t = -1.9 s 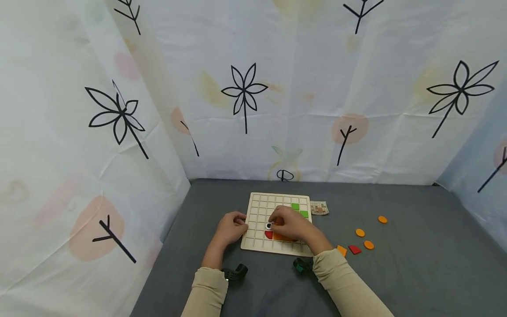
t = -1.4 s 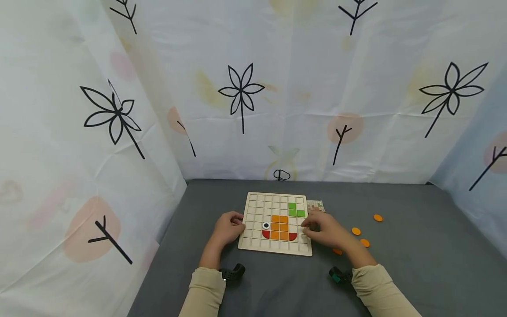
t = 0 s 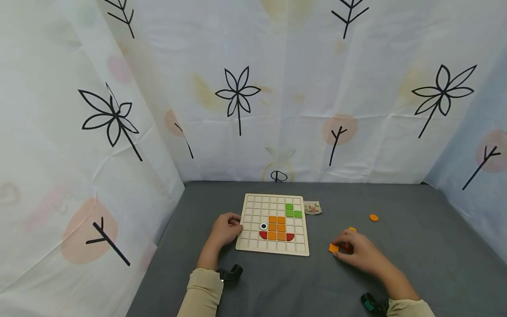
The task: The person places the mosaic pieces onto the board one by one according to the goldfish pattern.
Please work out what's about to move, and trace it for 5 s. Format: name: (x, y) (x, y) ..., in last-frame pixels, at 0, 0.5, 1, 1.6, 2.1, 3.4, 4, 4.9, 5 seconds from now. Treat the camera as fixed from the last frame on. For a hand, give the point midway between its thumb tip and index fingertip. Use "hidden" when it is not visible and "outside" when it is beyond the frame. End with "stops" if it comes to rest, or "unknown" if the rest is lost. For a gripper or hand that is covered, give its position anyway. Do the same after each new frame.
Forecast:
orange square mosaic tile: (334, 248) (319, 239) (280, 222) (263, 217) stops
red quarter-circle mosaic tile: (348, 249) (348, 249) (348, 249) (348, 249) (348, 249) (348, 248) (348, 247) (311, 222) (301, 218)
right hand: (332, 252) (316, 241) (279, 225) (260, 219) (262, 220) (345, 245) (346, 253) (310, 226) (300, 221)

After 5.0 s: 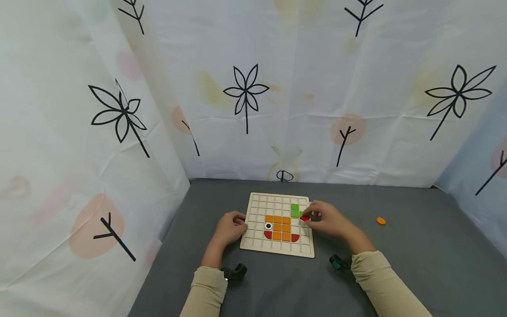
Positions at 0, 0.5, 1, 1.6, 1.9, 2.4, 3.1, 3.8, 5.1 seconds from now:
red quarter-circle mosaic tile: (305, 218) (274, 212) stops
orange round mosaic tile: (367, 245) (367, 245) (367, 245) (367, 245) (367, 245) (367, 245) (367, 245) (366, 246) (269, 227)
right hand: (304, 221) (273, 214) (269, 213) (269, 214) (277, 213) (329, 222) (364, 248) (363, 249) (267, 233)

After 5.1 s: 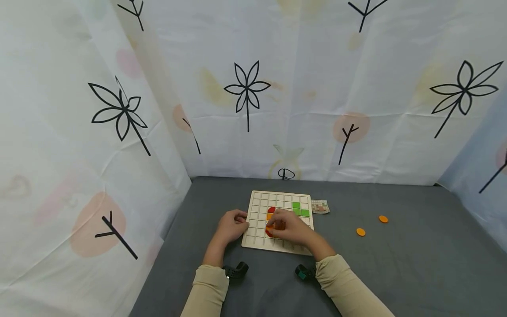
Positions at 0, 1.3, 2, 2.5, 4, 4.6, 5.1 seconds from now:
orange round mosaic tile: (270, 225) (261, 233) stops
orange round mosaic tile: (361, 232) (361, 232) (361, 232) (361, 232) (287, 218) (257, 222) (254, 223)
right hand: (268, 231) (259, 235) (316, 225) (364, 234) (285, 220) (253, 224) (253, 224)

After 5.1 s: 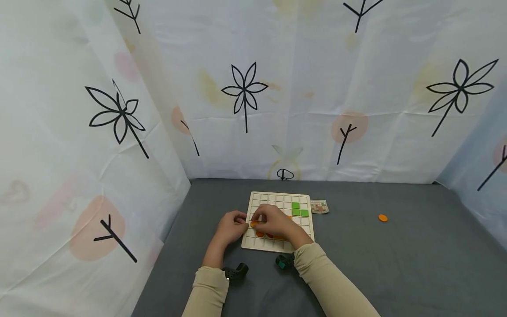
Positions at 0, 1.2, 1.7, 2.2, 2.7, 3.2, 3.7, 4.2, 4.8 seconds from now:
orange round mosaic tile: (383, 217) (383, 217) (383, 217) (383, 218) (383, 218) (367, 213) (305, 197) (262, 206) (255, 209)
right hand: (252, 225) (266, 218) (335, 209) (379, 214) (383, 219) (366, 214) (303, 198) (258, 207) (251, 211)

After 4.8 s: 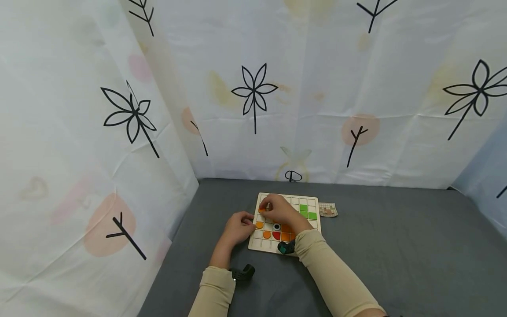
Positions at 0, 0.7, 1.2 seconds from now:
right hand: (259, 212) (261, 211) (297, 212)

